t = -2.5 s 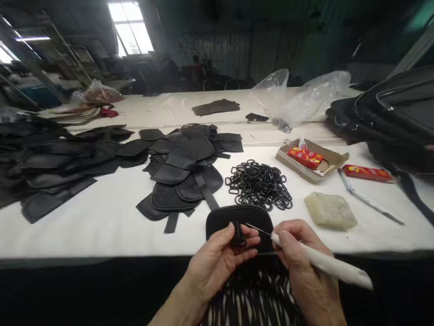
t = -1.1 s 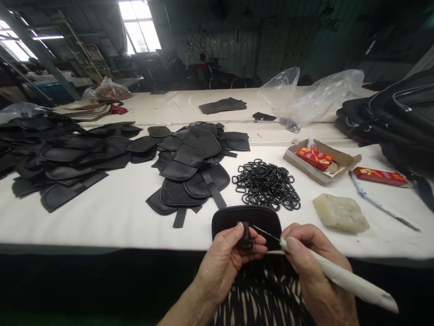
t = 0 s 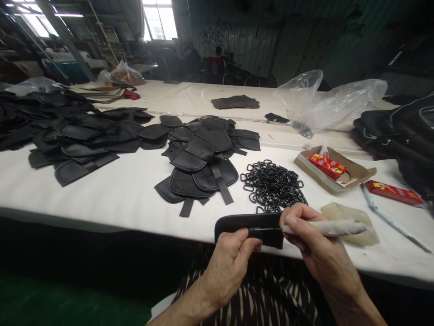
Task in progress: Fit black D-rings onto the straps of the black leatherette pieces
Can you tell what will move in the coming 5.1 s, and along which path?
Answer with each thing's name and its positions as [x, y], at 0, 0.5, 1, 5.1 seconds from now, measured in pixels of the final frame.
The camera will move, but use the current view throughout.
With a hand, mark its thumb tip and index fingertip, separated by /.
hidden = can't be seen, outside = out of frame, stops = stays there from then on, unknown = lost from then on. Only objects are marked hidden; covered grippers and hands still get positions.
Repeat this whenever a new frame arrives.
white-handled awl: [315, 229] [317, 231] [309, 219] [357, 279]
black leatherette piece with strap: [200, 149] [200, 149] [200, 149] [187, 135]
left hand: [260, 238]/[266, 253] [261, 242]/[264, 255] [256, 234]/[262, 253] [198, 148]/[196, 151]
right hand: [285, 216]/[291, 229] [286, 218]/[291, 232] [277, 211]/[284, 228] [318, 259]/[320, 251]

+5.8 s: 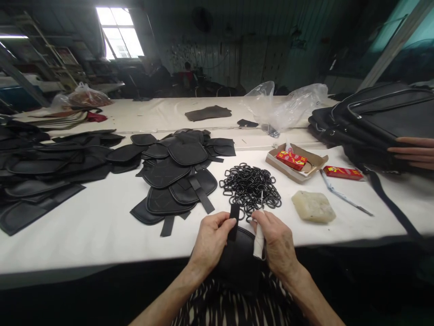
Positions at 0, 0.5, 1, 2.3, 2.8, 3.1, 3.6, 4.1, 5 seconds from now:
white-handled awl: [260, 232] [258, 220] [252, 215] [255, 228] [258, 221] [244, 264] [250, 286] [241, 269] [242, 266]
black leatherette piece with strap: [239, 256] [238, 256] [236, 256] [234, 253] [234, 248] [215, 233] [220, 236] [222, 240] [222, 242]
black D-ring: [250, 218] [246, 212] [239, 211] [234, 221] [230, 220] [218, 234] [226, 247] [227, 246] hidden
left hand: [235, 219]/[234, 232] [234, 219]/[232, 232] [233, 220]/[236, 230] [232, 222]/[239, 220] [223, 225]/[222, 217] [215, 222]/[232, 244] [227, 233]/[234, 244] [220, 241]/[230, 251] [227, 243]/[233, 262]
right hand: [256, 221]/[251, 221] [252, 212]/[246, 209] [247, 209]/[240, 203] [242, 220]/[242, 213] [238, 211]/[245, 211] [232, 237]/[229, 247] [238, 254]/[234, 260] [232, 248]/[233, 250] [234, 248]/[236, 253]

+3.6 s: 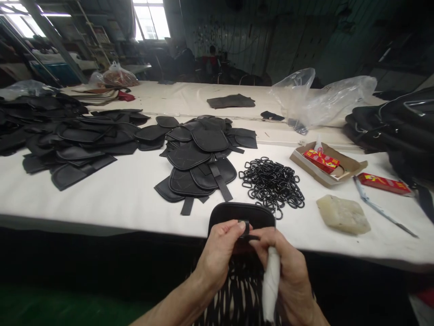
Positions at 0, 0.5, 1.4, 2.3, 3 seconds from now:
white-handled awl: [272, 276] [260, 258] [260, 255] [256, 277] [257, 278]
left hand: [249, 221]/[254, 233] [241, 228]/[248, 239] [246, 231]/[251, 250] [244, 226]/[249, 233] [248, 226]/[241, 237]
right hand: [259, 244]/[256, 248] [252, 237]/[253, 239] [253, 237]/[254, 242] [256, 257]/[247, 254] [258, 255]/[250, 257]

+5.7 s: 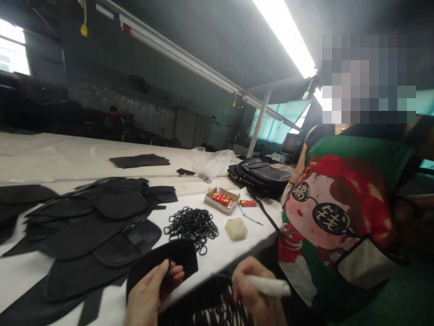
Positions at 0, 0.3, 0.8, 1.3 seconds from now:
white-handled awl: [261, 284] [256, 255] [261, 250] [258, 278]
black leatherette piece with strap: [163, 264] [165, 267] [172, 261] [173, 259]
right hand: [239, 267]/[242, 285] [247, 252]/[246, 253] [249, 250]/[250, 246] [251, 265]/[243, 265]

